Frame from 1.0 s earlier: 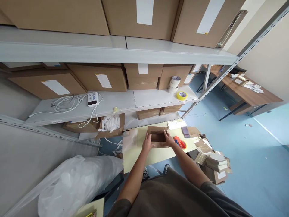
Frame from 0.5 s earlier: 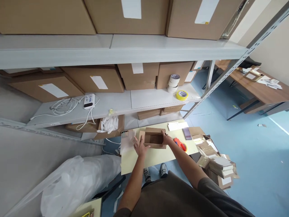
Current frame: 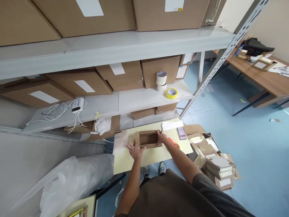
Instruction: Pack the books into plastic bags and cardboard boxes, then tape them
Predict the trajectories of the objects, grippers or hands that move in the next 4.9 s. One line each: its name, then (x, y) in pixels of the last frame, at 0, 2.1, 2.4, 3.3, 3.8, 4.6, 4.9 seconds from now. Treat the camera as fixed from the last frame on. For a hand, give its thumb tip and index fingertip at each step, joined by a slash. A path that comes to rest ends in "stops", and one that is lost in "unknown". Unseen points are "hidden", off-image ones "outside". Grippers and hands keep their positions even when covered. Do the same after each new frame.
book in plastic bag: (121, 142) (117, 145) (115, 141) (154, 135) (152, 141) stops
left hand: (145, 146)/(135, 140) (119, 145)/(119, 144) (114, 144)/(116, 140) (154, 138)/(154, 139) (138, 145)/(138, 142) (151, 149)/(146, 140) (151, 151)/(146, 143)
right hand: (158, 148)/(156, 131) (123, 143)/(126, 142) (124, 140)/(127, 136) (158, 129)/(155, 124) (155, 135)/(150, 133) (164, 138)/(164, 131) (162, 138)/(166, 132)

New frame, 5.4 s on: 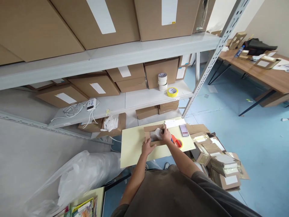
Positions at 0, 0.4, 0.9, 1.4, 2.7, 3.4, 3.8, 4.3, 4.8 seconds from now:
orange and blue tape dispenser: (177, 142) (177, 142) (177, 142) (177, 142) (174, 139) (166, 129) (157, 134) (158, 136) (159, 135)
left hand: (155, 146)/(151, 139) (162, 140)/(161, 135) (153, 140)/(155, 136) (147, 139)/(144, 133) (151, 139)/(151, 134) (151, 141)/(151, 135) (151, 142)/(152, 135) (153, 131)/(154, 130) (153, 130)/(154, 131)
right hand: (161, 135)/(165, 125) (163, 136)/(165, 130) (160, 141)/(160, 136) (164, 138)/(163, 131) (173, 144)/(174, 143) (167, 134)/(167, 131) (157, 136)/(157, 133) (159, 139)/(160, 137) (160, 138)/(161, 136)

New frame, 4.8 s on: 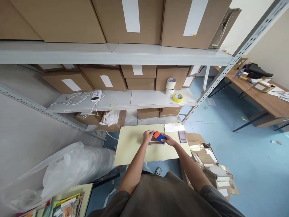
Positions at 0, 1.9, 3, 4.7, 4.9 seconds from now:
small cardboard box: (155, 140) (153, 139) (155, 139) (152, 137) (143, 138)
orange and blue tape dispenser: (160, 137) (163, 136) (174, 139) (166, 137) (145, 133)
left hand: (154, 131)/(155, 132) (143, 138)/(142, 138) (148, 134)/(147, 136) (145, 131)/(147, 136) (132, 132)/(135, 134)
right hand: (161, 140)/(161, 138) (163, 136)/(167, 137) (173, 139)/(179, 141) (165, 138)/(171, 140) (145, 134)/(151, 134)

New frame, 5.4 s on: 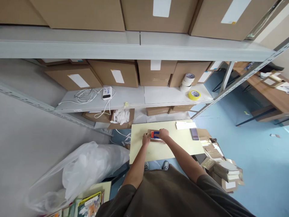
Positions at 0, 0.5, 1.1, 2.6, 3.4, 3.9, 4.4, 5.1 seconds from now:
small cardboard box: (164, 136) (169, 137) (160, 134) (160, 133) (161, 134) (161, 133) (161, 133) (161, 130)
orange and blue tape dispenser: (156, 134) (185, 140) (171, 135) (176, 137) (185, 141) stops
right hand: (155, 135)/(160, 134) (185, 139)/(190, 140) (171, 135)/(176, 137) (177, 137)/(179, 137) (168, 135)/(167, 131) unknown

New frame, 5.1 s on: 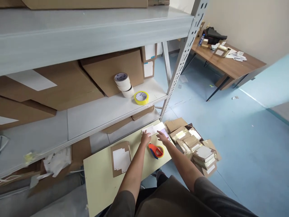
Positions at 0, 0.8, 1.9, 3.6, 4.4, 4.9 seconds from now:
white shipping label: (148, 131) (151, 130) (148, 135) (150, 134) (122, 153) (127, 152)
left hand: (150, 137)/(151, 134) (148, 133)/(147, 128) (148, 135)/(146, 135) unknown
right hand: (156, 135)/(155, 131) (152, 131)/(155, 133) (157, 130)/(159, 131) (154, 132)/(155, 132) (131, 151)/(131, 149) (139, 158)/(140, 159)

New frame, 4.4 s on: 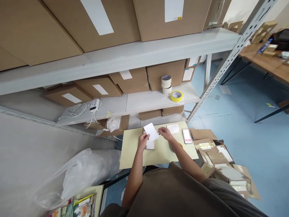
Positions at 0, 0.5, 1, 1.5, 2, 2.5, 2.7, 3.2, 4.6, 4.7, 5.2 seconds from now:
white shipping label: (151, 131) (155, 131) (154, 133) (159, 136) (158, 136) (138, 134) (124, 135) (100, 153) (144, 141) stops
translucent label backing sheet: hidden hidden hidden hidden hidden (153, 134) (150, 137) (111, 133) hidden hidden hidden
left hand: (150, 134)/(149, 138) (153, 134)/(153, 136) (154, 135)/(152, 134) (155, 135)/(158, 136) (158, 138)/(158, 141) (130, 135)/(134, 138) (120, 137)/(124, 140) (96, 153)/(102, 152) (140, 144)/(138, 144) (140, 144)/(138, 144) (142, 144)/(140, 145)
right hand: (158, 132)/(157, 131) (163, 138)/(163, 139) (162, 138)/(162, 140) (160, 138)/(161, 139) (158, 139)/(159, 140) (159, 136)/(162, 138) (152, 136)/(155, 136) (110, 133)/(114, 133) (144, 145)/(145, 142) (145, 145)/(148, 140) (147, 146)/(149, 142)

